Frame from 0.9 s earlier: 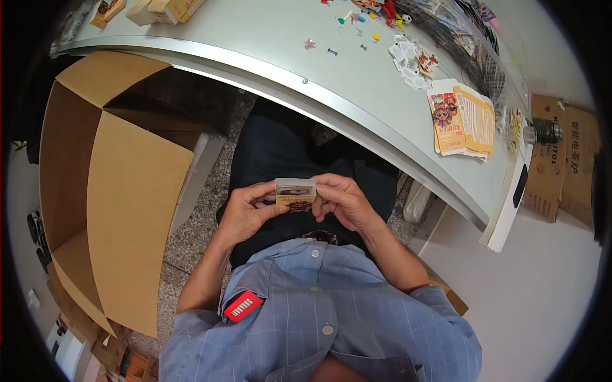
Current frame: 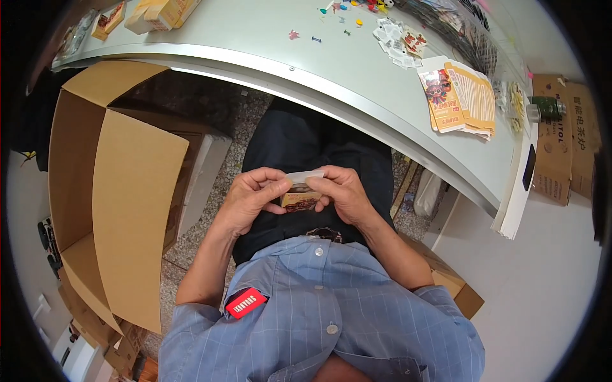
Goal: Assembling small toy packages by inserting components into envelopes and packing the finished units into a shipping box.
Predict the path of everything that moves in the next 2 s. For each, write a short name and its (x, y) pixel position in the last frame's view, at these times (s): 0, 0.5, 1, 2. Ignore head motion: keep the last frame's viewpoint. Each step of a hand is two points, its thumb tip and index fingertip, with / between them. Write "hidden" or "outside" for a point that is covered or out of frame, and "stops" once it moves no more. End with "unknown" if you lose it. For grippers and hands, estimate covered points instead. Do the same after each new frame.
left hand: (285, 181)/(289, 180) (291, 188)/(294, 184) (289, 191)/(292, 187) (293, 205)/(295, 194)
right hand: (314, 179)/(304, 177) (308, 185)/(299, 183) (321, 189)/(309, 182) (315, 200)/(311, 185)

